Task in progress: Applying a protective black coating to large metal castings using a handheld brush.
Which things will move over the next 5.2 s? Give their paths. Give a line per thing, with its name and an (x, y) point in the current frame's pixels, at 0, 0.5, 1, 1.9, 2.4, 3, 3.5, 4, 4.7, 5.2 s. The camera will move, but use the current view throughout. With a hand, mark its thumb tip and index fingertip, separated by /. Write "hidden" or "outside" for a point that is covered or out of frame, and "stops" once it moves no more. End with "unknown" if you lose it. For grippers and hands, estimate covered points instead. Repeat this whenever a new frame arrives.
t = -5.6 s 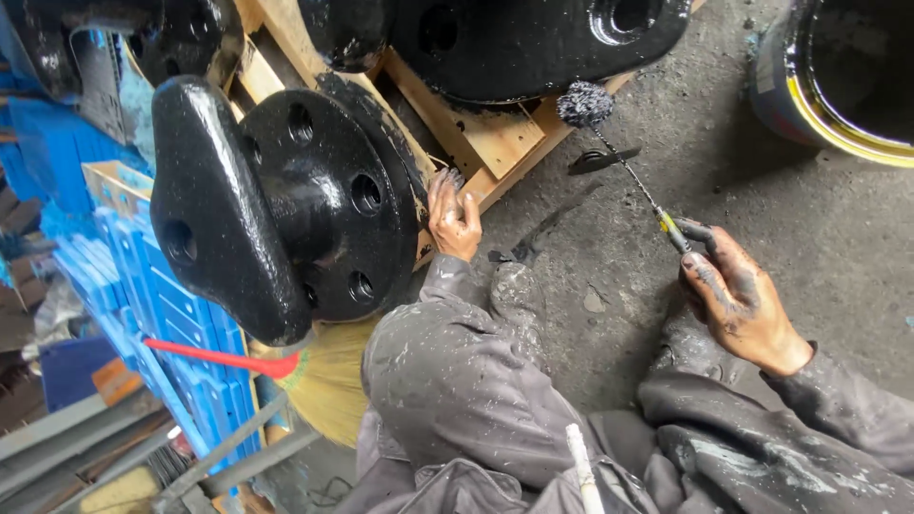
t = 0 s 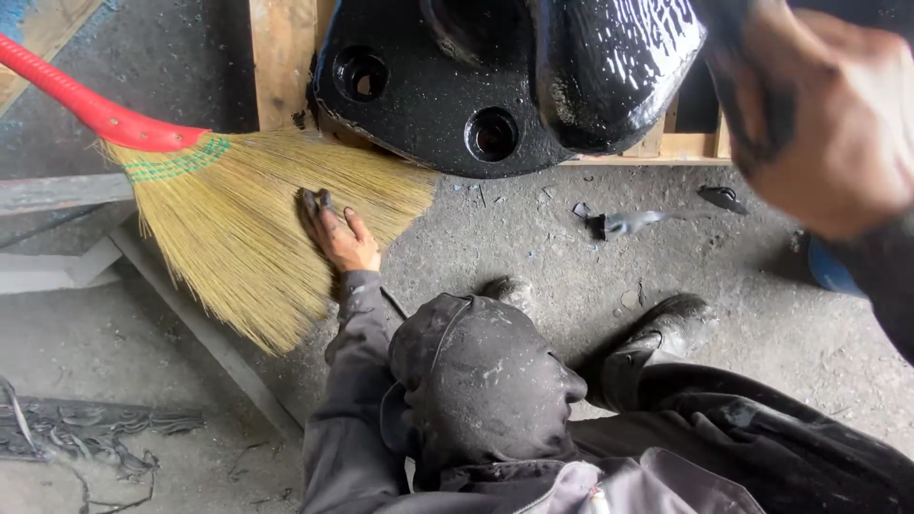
small paint roller with yellow handle: (728, 36) hidden hidden (692, 140) (627, 181) (560, 222) (620, 229) (681, 72) outside outside
left hand: (346, 207)/(325, 191) (346, 197)/(307, 181) (340, 191)/(303, 172) (320, 200)/(279, 183) (315, 215)/(272, 202) (313, 214)/(271, 202) (310, 218)/(268, 206) (306, 225)/(259, 210) (292, 283)/(287, 269) (295, 299)/(291, 288)

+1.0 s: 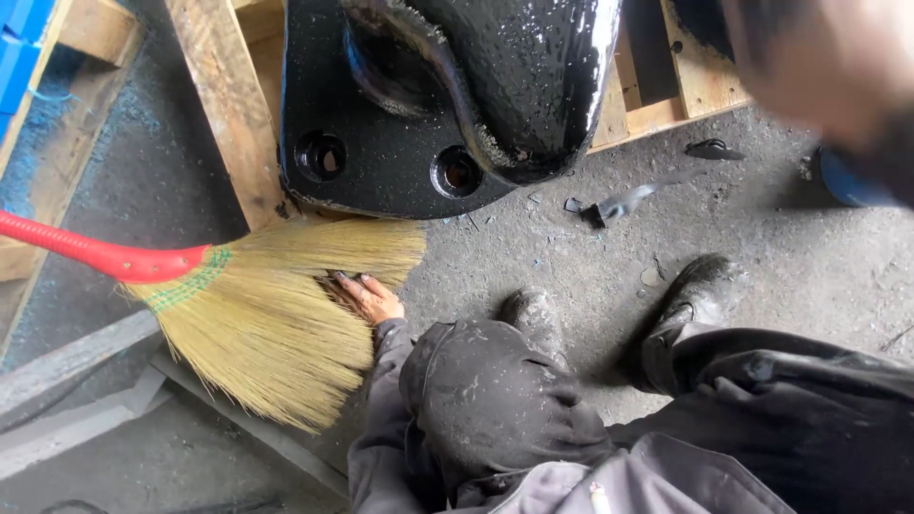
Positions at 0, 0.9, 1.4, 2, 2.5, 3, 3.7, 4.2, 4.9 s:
small paint roller with yellow handle: hidden (637, 160) (594, 209) (548, 259) (608, 248) (610, 106) (521, 20) outside (505, 23)
left hand: (364, 275)/(330, 268) (349, 287)/(312, 283) (349, 301)/(310, 300) (347, 300)/(310, 300) (345, 305)/(308, 305) (343, 312)/(302, 310) (342, 368)/(336, 356) (348, 382)/(342, 372) (350, 404)/(344, 394)
right hand: (825, 110)/(802, 111) (720, 284)/(702, 230) unknown

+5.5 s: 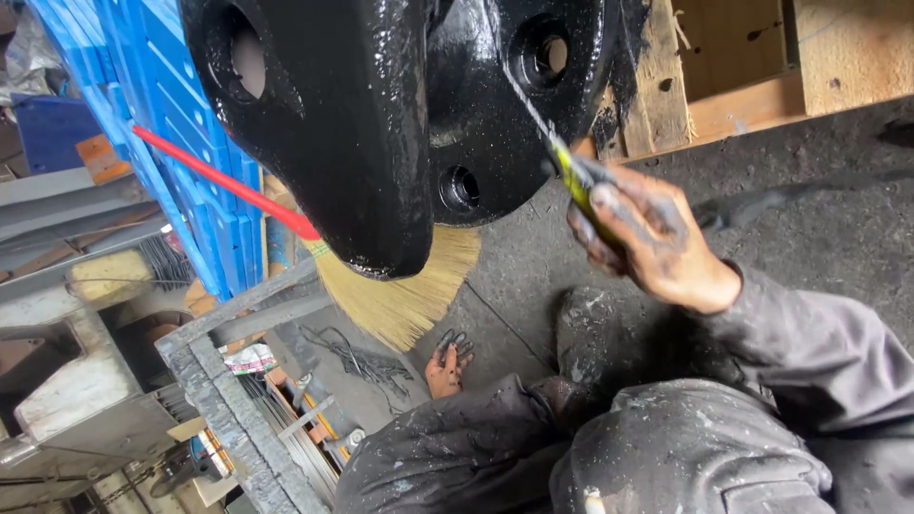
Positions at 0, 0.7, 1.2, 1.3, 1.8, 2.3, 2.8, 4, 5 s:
small paint roller with yellow handle: (534, 114) (541, 188) (561, 250) (589, 252) (537, 245) (572, 246) (555, 267) hidden (691, 256)
left hand: (450, 339)/(451, 326) (455, 336)/(457, 322) (455, 324)/(455, 311) (453, 323)/(453, 310) (453, 328)/(454, 314) (454, 329)/(455, 316) (452, 326)/(453, 312) (443, 319)/(443, 305) (480, 314)/(479, 304)
right hand: (597, 191)/(562, 151) (620, 276)/(581, 264) (662, 348)/(616, 322) (694, 355)/(649, 319) (622, 300)/(589, 297) (654, 311)/(624, 303) (643, 340)/(609, 330) (767, 68)/(766, 46) (762, 370)/(770, 326)

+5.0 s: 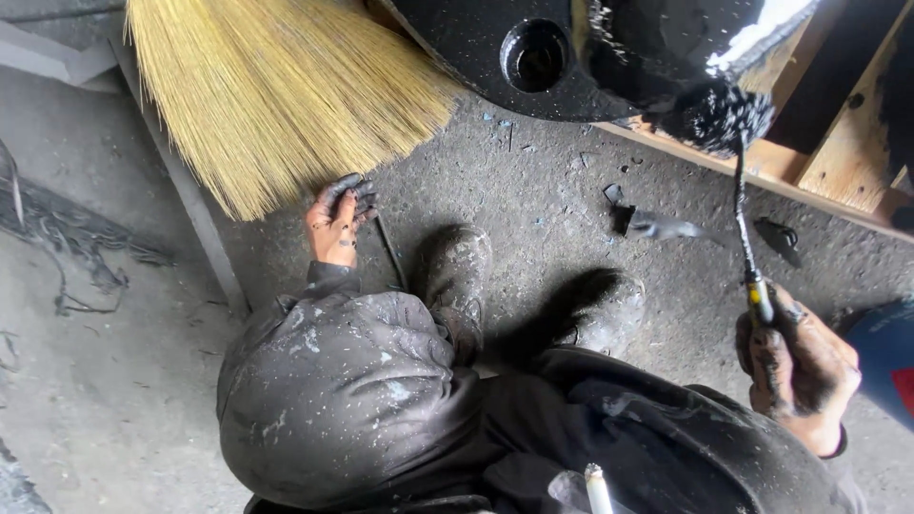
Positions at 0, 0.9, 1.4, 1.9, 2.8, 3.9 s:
small paint roller with yellow handle: (741, 214) (650, 118) (690, 137) (728, 198) (610, 159) (676, 45)
left hand: (349, 191)/(353, 179) (344, 197)/(346, 182) (362, 201)/(365, 187) (367, 201)/(371, 188) (476, 228)/(487, 224) (447, 221)/(461, 208)
right hand: (766, 322)/(767, 291) (662, 208)/(671, 164) (708, 166)/(678, 160) (735, 290)/(698, 276) (645, 239)/(630, 216) (728, 138)/(716, 148)

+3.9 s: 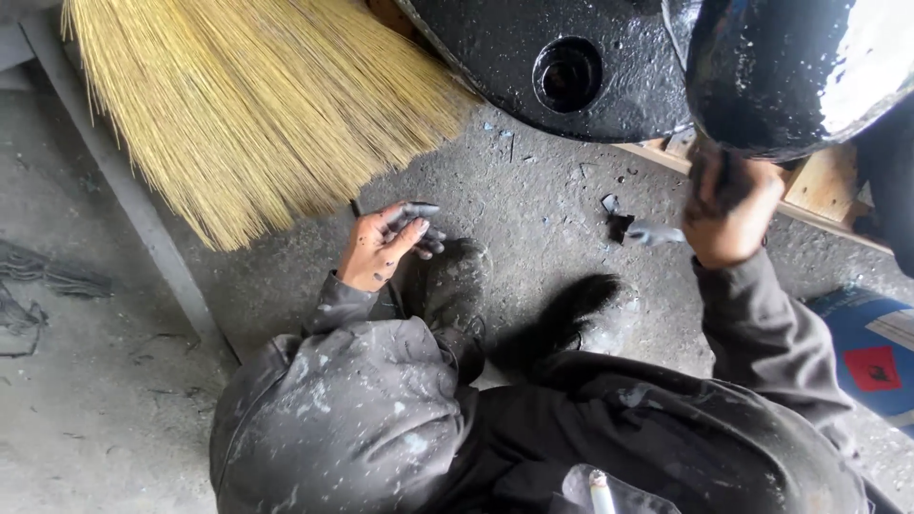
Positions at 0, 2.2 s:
small paint roller with yellow handle: (677, 50) (722, 19)
left hand: (422, 223)/(436, 209) (337, 161)/(355, 150)
right hand: (719, 153)/(707, 163) (682, 72)/(730, 18)

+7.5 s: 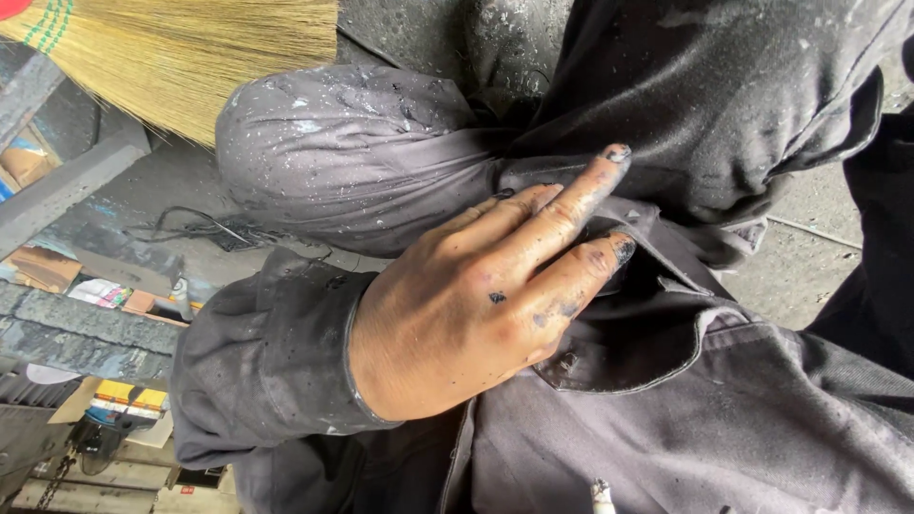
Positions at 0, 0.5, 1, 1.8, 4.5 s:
left hand: (579, 272)/(603, 235) (537, 278)/(608, 211) (382, 171)/(372, 74) outside outside

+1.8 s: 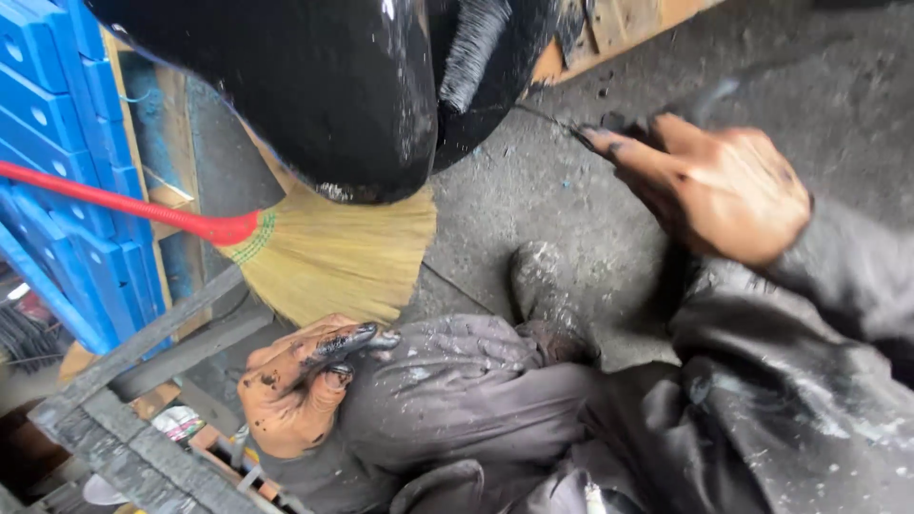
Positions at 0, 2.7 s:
left hand: (341, 374)/(342, 333) (318, 340)/(301, 300)

